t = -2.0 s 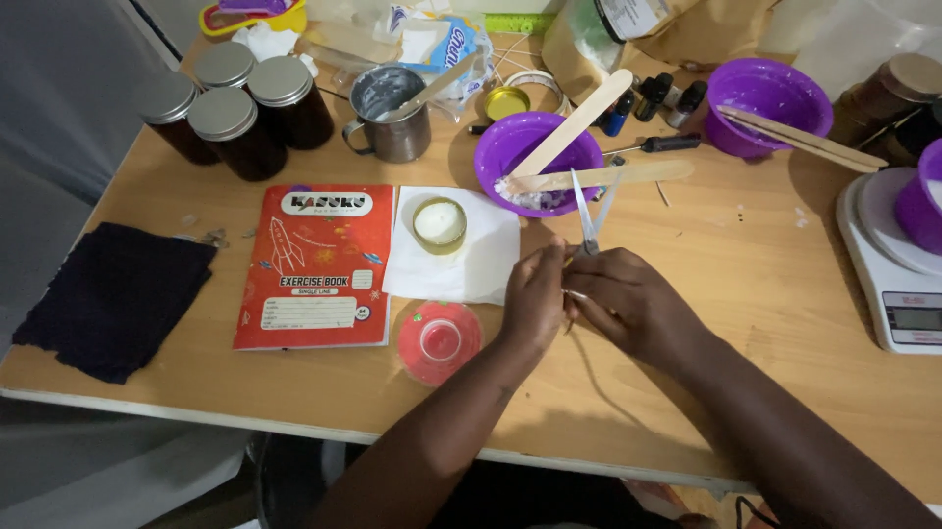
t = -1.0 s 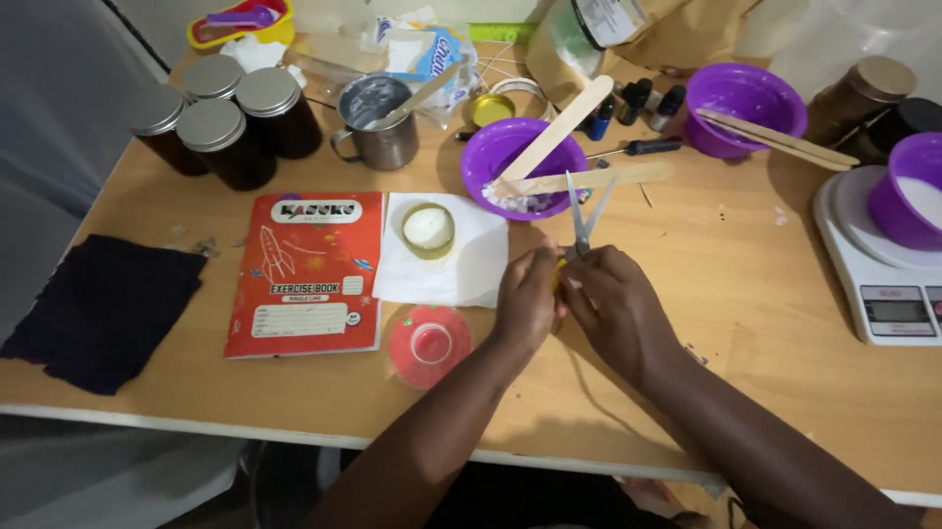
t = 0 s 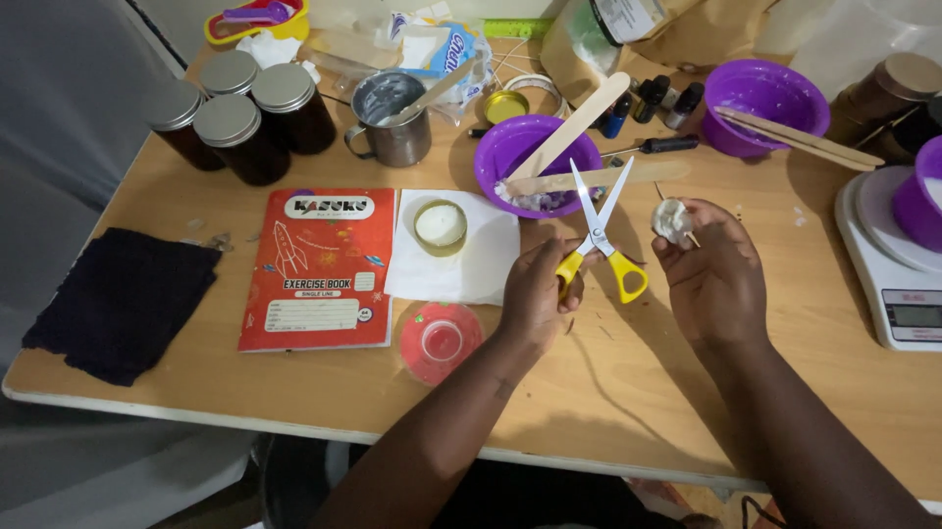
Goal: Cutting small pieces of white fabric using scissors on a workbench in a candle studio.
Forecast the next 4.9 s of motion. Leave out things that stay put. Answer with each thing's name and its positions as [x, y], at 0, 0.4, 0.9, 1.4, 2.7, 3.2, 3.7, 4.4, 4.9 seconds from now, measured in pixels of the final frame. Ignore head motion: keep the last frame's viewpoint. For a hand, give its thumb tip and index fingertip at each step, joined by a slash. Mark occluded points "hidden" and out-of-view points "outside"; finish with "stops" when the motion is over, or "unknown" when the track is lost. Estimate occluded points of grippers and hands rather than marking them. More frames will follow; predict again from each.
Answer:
crumpled white wad of fabric: [671, 220] [665, 221] [669, 226] [634, 244] [597, 268] [586, 280] [575, 269] [585, 246] [610, 261]
left hand: [566, 235]/[590, 241] [564, 237]/[588, 243] [560, 229]/[589, 248] [558, 234]/[583, 246] [565, 238]/[587, 249] [567, 242]/[587, 259] [566, 239]/[592, 254] [566, 238]/[588, 250] [564, 237]/[586, 260]
right hand: [700, 216]/[688, 202] [696, 225]/[676, 203] [684, 232]/[670, 210] [645, 244]/[663, 206] [582, 279]/[597, 244] [569, 281]/[564, 267] [565, 282]/[566, 269] [576, 271]/[569, 266] [590, 259]/[584, 251]

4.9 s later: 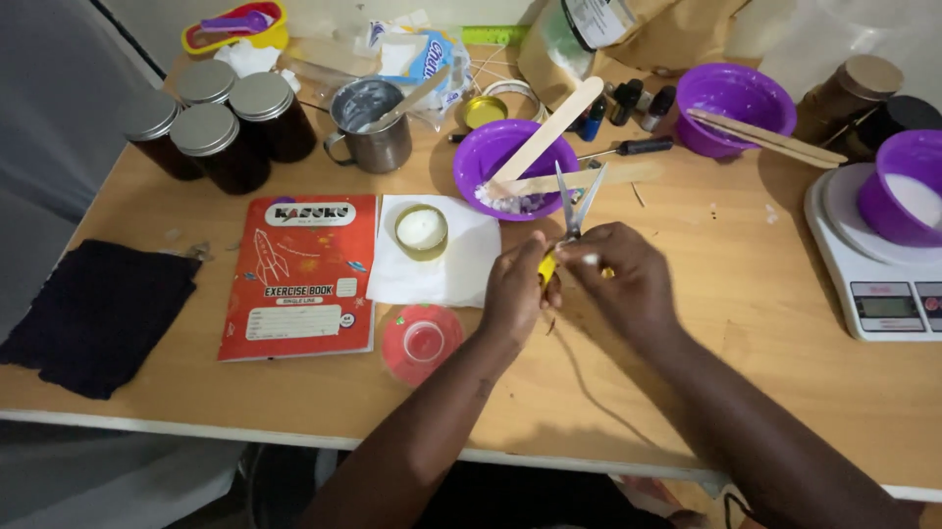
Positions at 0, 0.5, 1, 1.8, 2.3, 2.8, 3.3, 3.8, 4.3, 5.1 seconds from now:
crumpled white wad of fabric: [586, 259] [595, 240] [572, 265] [569, 275] [571, 271] [581, 263] [631, 222] [597, 243] [563, 261] [621, 239]
right hand: [567, 258]/[561, 250] [588, 248]/[599, 229] [562, 268]/[563, 259] [552, 269]/[551, 267] [551, 267]/[551, 259] [561, 260]/[563, 253] [649, 212]/[644, 210] [589, 247]/[598, 231] [567, 267]/[560, 252] [610, 236]/[613, 231]

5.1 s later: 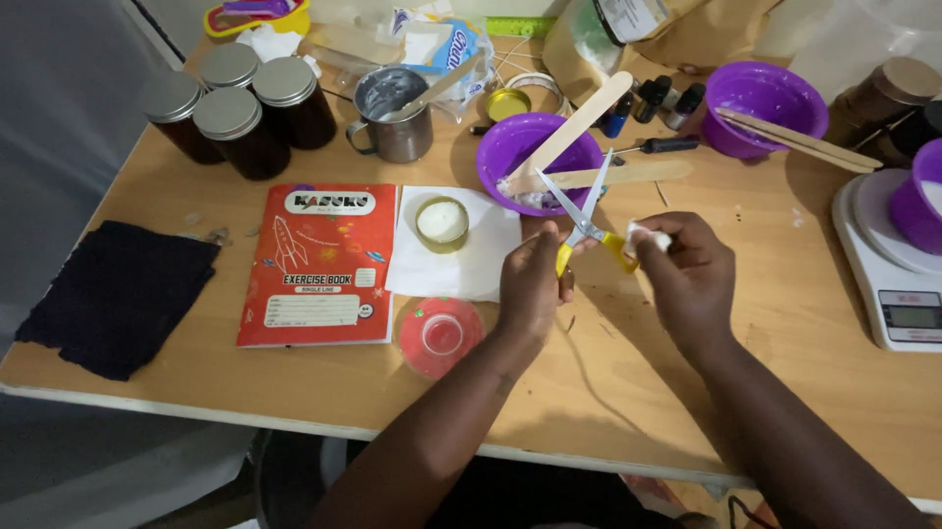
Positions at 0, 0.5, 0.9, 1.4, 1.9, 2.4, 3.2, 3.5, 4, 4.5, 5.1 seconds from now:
yellow-handled scissors: [583, 225] [588, 236] [592, 235] [602, 239] [599, 241] [598, 244] [602, 250] [597, 248] stops
crumpled white wad of fabric: [646, 238] [596, 278] [613, 256] [623, 256] [615, 258] [640, 227] [624, 238] [609, 261] [605, 269] [602, 270] [646, 221]
left hand: [554, 223]/[576, 241] [578, 238]/[582, 259] [587, 242]/[595, 253] [596, 243]/[606, 249] [582, 248]/[594, 254] [584, 248]/[594, 257] [588, 253]/[598, 263] [580, 248]/[593, 270] [582, 249]/[593, 276] [576, 254]/[587, 272] [573, 232]/[584, 260]
right hand: [635, 235]/[639, 230] [575, 276]/[573, 266] [593, 259]/[611, 240] [605, 253]/[627, 252] [595, 259]/[617, 254] [635, 230]/[644, 224] [611, 252]/[629, 242] [599, 278]/[602, 250] [600, 286]/[594, 260] [594, 282]/[591, 255] [639, 234]/[642, 220]

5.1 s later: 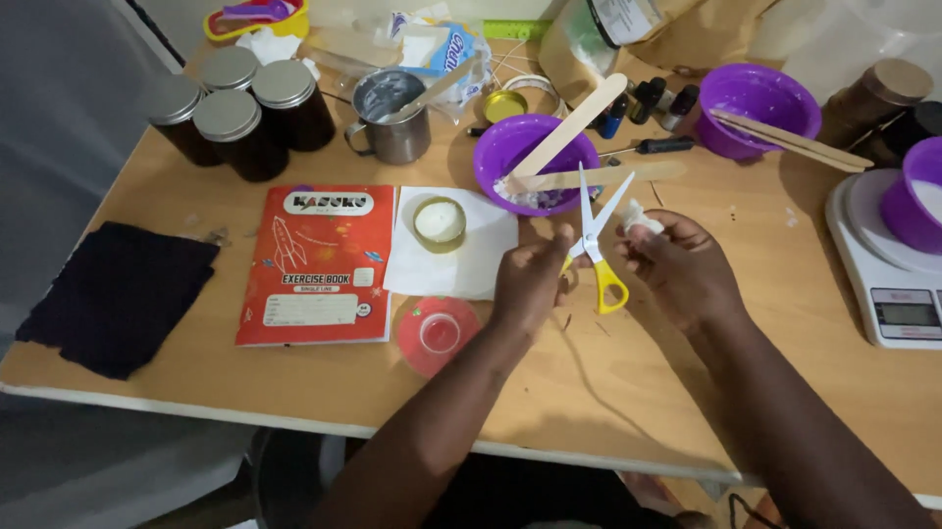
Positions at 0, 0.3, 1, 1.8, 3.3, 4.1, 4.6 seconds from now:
yellow-handled scissors: [590, 241] [588, 237] [590, 243] [567, 220] [591, 244] [582, 224] [575, 228]
crumpled white wad of fabric: [640, 220] [631, 220] [575, 260] [624, 248] [646, 246] [650, 233] [658, 232]
left hand: [569, 231]/[580, 259] [542, 220]/[576, 245] [542, 231]/[566, 270] [527, 214]/[563, 224] [548, 210]/[581, 234] [545, 223]/[568, 216] [521, 221]/[578, 212]
right hand: [634, 233]/[637, 220] [635, 233]/[635, 217] [574, 275]/[582, 252] [624, 251]/[625, 243] [620, 246]/[629, 239] [635, 238]/[637, 228] [659, 225]/[649, 206]

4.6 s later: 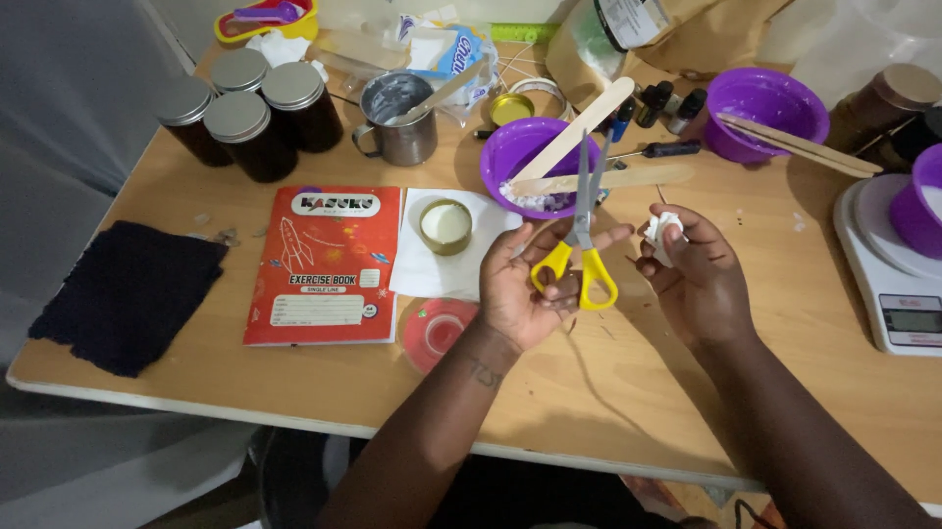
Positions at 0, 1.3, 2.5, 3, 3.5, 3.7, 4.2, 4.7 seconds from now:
yellow-handled scissors: [581, 231] [593, 235] [608, 261] [606, 269] [608, 273] [618, 286] [609, 279] [609, 273]
crumpled white wad of fabric: [664, 235] [615, 288] [638, 277] [651, 239] [616, 263] [636, 240] [640, 248] [687, 214]
left hand: [527, 223]/[585, 215] [538, 222]/[589, 215] [616, 281]/[608, 269] [611, 282]/[602, 270] [614, 290]/[610, 277] [624, 307]/[618, 289] [611, 297]/[610, 282] [614, 289]/[613, 284]
right hand: [666, 228]/[655, 210] [597, 292]/[596, 290] [621, 295]/[616, 291] [640, 245]/[646, 215] [616, 261]/[609, 252] [635, 236]/[629, 231] [625, 254]/[626, 239] [690, 233]/[694, 202]

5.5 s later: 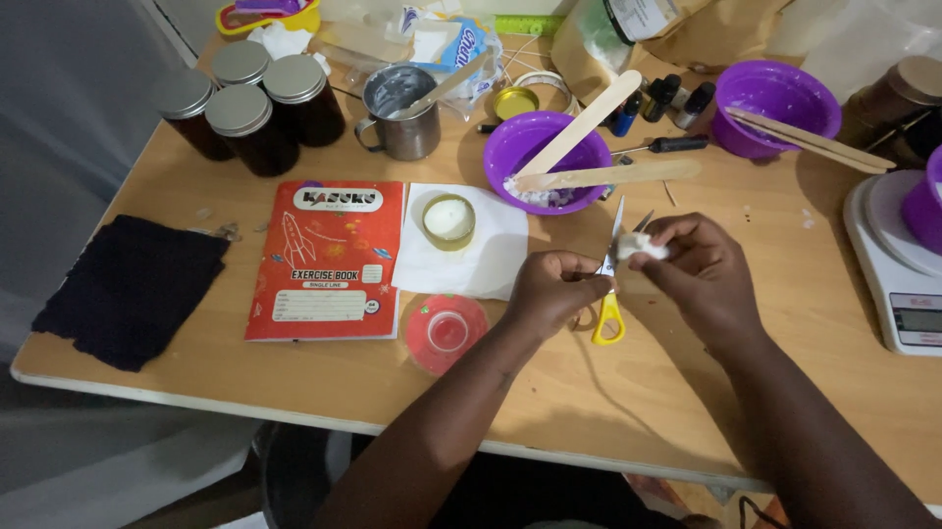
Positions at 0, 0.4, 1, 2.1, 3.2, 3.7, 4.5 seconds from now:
yellow-handled scissors: [608, 269] [610, 264] [613, 277] [594, 219] [587, 238] [584, 229] [554, 225]
crumpled white wad of fabric: [639, 247] [620, 267] [652, 235] [646, 263] [584, 280] [622, 278] [697, 233]
left hand: [612, 285]/[606, 276] [611, 286]/[607, 274] [616, 295]/[618, 274] [602, 260]/[586, 211] [597, 228]/[597, 244] [582, 226]/[584, 237] [537, 214]/[552, 214]
right hand: [634, 262]/[653, 243] [616, 271]/[610, 248] [652, 239]/[654, 219] [651, 257]/[643, 250] [585, 285]/[577, 268] [616, 283]/[608, 266] [705, 230]/[691, 242]

